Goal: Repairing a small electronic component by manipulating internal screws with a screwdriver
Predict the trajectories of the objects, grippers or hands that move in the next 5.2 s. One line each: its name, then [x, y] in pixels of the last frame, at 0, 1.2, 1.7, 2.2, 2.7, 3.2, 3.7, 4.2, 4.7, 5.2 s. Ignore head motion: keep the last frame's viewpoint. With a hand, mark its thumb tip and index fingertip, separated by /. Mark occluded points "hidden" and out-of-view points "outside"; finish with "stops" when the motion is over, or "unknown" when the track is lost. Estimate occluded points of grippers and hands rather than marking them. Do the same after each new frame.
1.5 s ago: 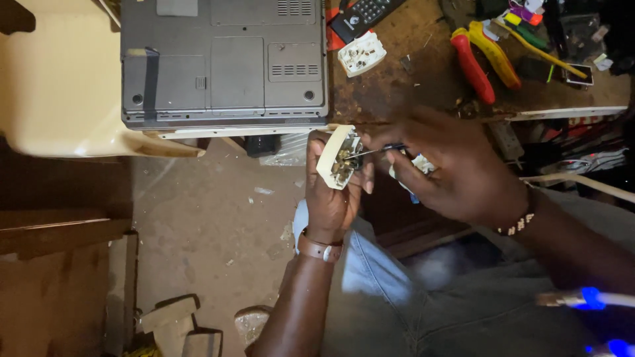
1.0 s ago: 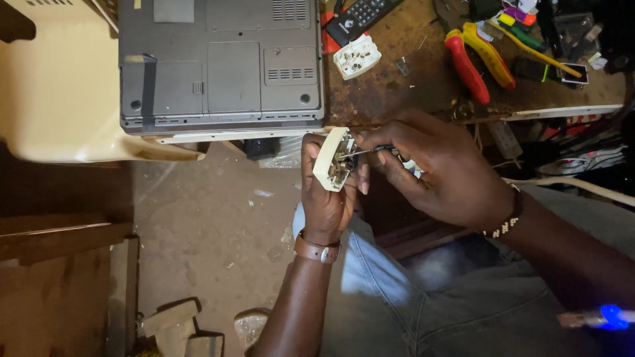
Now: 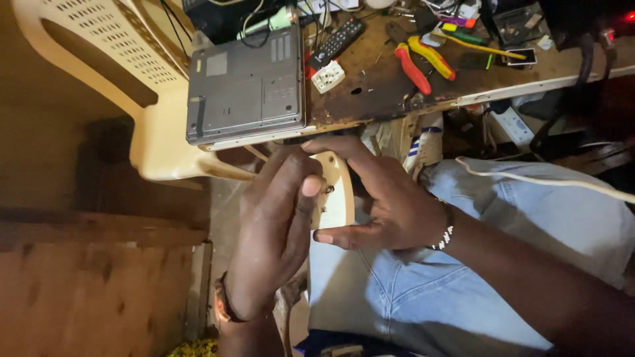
left hand: [313, 182]/[316, 188] [307, 184]/[320, 179] [307, 184]/[319, 179] [318, 190]/[319, 185] [319, 182]/[317, 180] [314, 184]/[324, 177] [304, 194]/[327, 181] [324, 189]/[330, 183] [320, 191]/[330, 185] [320, 194]/[339, 184]
right hand: [323, 236]/[311, 144] [320, 230]/[316, 150] stops

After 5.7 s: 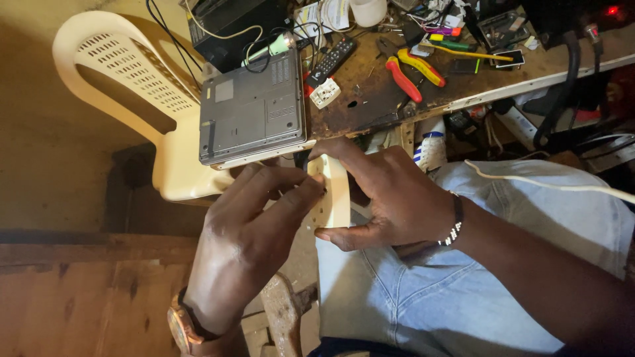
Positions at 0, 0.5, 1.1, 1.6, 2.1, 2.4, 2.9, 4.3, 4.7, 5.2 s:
cream plug adapter housing: [331, 191] [332, 194] [332, 196] [332, 198] [331, 199] stops
left hand: [308, 188]/[315, 184] [317, 185]/[311, 189] [289, 184]/[307, 183] [301, 191]/[301, 176] [303, 192]/[303, 186] [305, 197]/[305, 187] [312, 211]/[306, 179] [315, 198]/[299, 181] [313, 206]/[292, 168] [312, 203]/[296, 193]
right hand: [322, 237]/[312, 151] [324, 241]/[313, 153] [324, 243]/[315, 155] [323, 245]/[314, 157] [324, 247]/[313, 160] [324, 250]/[315, 161] [327, 250]/[308, 169] [329, 252]/[314, 161] [326, 254]/[311, 171] [327, 253]/[312, 165]

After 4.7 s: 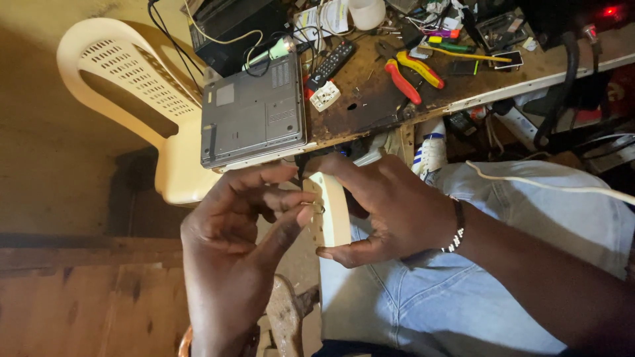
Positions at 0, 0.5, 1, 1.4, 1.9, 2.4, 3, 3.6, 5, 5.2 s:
cream plug adapter housing: [329, 209] [330, 208] [334, 223] [336, 216] [334, 215] [335, 214] [334, 214] [331, 198] [332, 189] [332, 190]
small metal plug pin: [314, 206] [313, 204] [312, 224] [316, 212] [317, 212] [313, 211] [317, 211] [316, 196] [317, 189] [319, 190]
left hand: [311, 210]/[290, 173] [309, 207]/[294, 197] [304, 221]/[302, 220] [317, 231]/[301, 189] [304, 213]/[306, 204] [312, 220]/[294, 189] [305, 212]/[288, 185] [303, 192]/[300, 198] [305, 185]/[306, 204] [317, 194]/[319, 181]
right hand: [325, 258]/[310, 176] [325, 256]/[311, 169] [334, 270]/[305, 205] [334, 264]/[305, 180] [334, 265]/[310, 185] [333, 262]/[306, 183] [333, 263]/[308, 183] [320, 240]/[312, 162] [324, 228]/[316, 148] [323, 233]/[316, 149]

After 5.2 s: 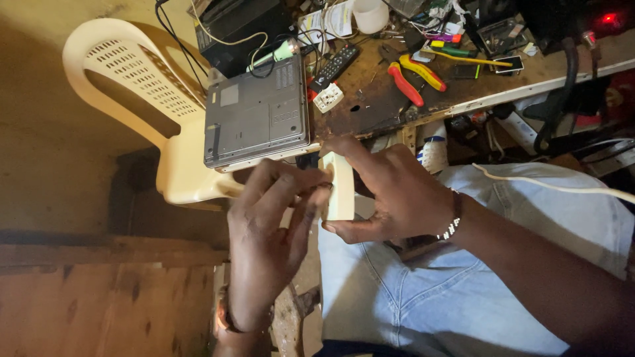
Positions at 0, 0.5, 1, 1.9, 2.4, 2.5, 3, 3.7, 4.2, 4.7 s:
cream plug adapter housing: [337, 186] [338, 188] [336, 190] [316, 186] [289, 192] [291, 193] [298, 196] [297, 195] [287, 198] [284, 203]
small black screwdriver: hidden hidden hidden hidden [316, 195] [315, 197] [317, 204] [317, 206] [328, 204] [356, 201]
small metal plug pin: [326, 184] [324, 186] [321, 186] [298, 192] hidden hidden hidden hidden [268, 212] [271, 209]
left hand: [325, 188]/[326, 176] [309, 180]/[305, 193] [313, 185]/[311, 186] [325, 217]/[301, 175] [269, 214]/[271, 177] [272, 217]/[275, 178] [279, 220]/[281, 178] [288, 221]/[284, 177] [295, 232]/[261, 195] [294, 237]/[268, 214]
right hand: [328, 228]/[322, 146] [330, 229]/[323, 148] [326, 233]/[323, 156] [332, 214]/[324, 145] [327, 209]/[317, 201] [331, 210]/[318, 205] [332, 213]/[322, 209] [336, 216]/[323, 210] [331, 195]/[350, 219] [327, 206]/[335, 213]

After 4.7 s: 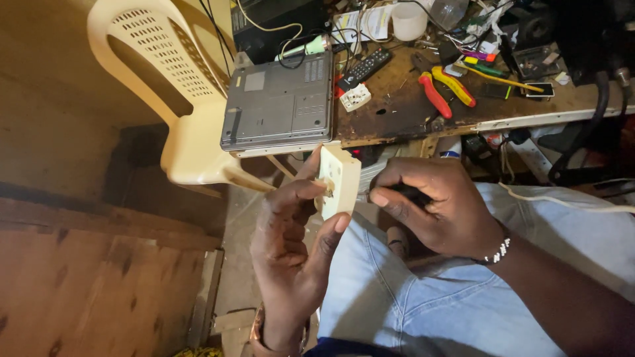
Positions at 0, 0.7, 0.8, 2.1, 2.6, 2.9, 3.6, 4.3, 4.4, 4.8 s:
cream plug adapter housing: [338, 183] [337, 171] [341, 169] [331, 174] [332, 189] [327, 194] [328, 192] [316, 196] [314, 193] [324, 191]
small black screwdriver: [402, 193] [367, 190] [369, 188] [388, 192] [395, 198] [384, 204] [394, 201] [380, 205] [386, 206] [382, 200]
small metal plug pin: [324, 187] [311, 170] [319, 166] hidden [315, 197] [309, 204] [311, 202] [298, 207] [297, 205] [306, 201]
left hand: [343, 219]/[322, 192] [303, 178]/[317, 169] [310, 170]/[329, 168] [305, 177]/[319, 175] [299, 205]/[314, 195] [291, 212]/[308, 204] [292, 212]/[312, 198] [278, 216]/[302, 210] [277, 214]/[299, 204] [288, 210]/[307, 197]
right hand: [374, 194]/[377, 203] [371, 196]/[364, 194] [373, 195]/[370, 197] [385, 214]/[371, 182] [389, 207]/[388, 186] [387, 204]/[382, 199] [399, 209]/[389, 176] [389, 201]/[391, 217] [381, 221]/[382, 186] [395, 197]/[376, 191]

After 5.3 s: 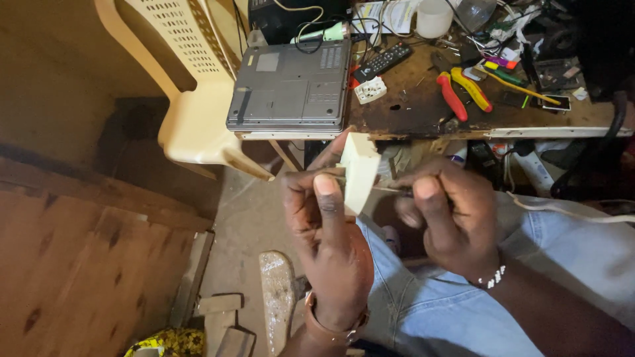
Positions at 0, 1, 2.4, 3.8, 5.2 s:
cream plug adapter housing: [360, 174] [365, 177] [345, 171] [378, 177] [371, 206]
small black screwdriver: [405, 191] [403, 192] [413, 159] [421, 189] [437, 181]
small metal plug pin: [339, 178] [346, 187] [336, 170] [385, 179] [366, 216]
left hand: [324, 184]/[337, 183] [329, 194]/[343, 186] [369, 190]/[298, 155] [369, 190]/[362, 153] [375, 236]/[372, 193]
right hand: [422, 182]/[403, 196] [419, 179]/[418, 214] [426, 160]/[414, 111] [389, 177]/[398, 183] [443, 189]/[415, 186]

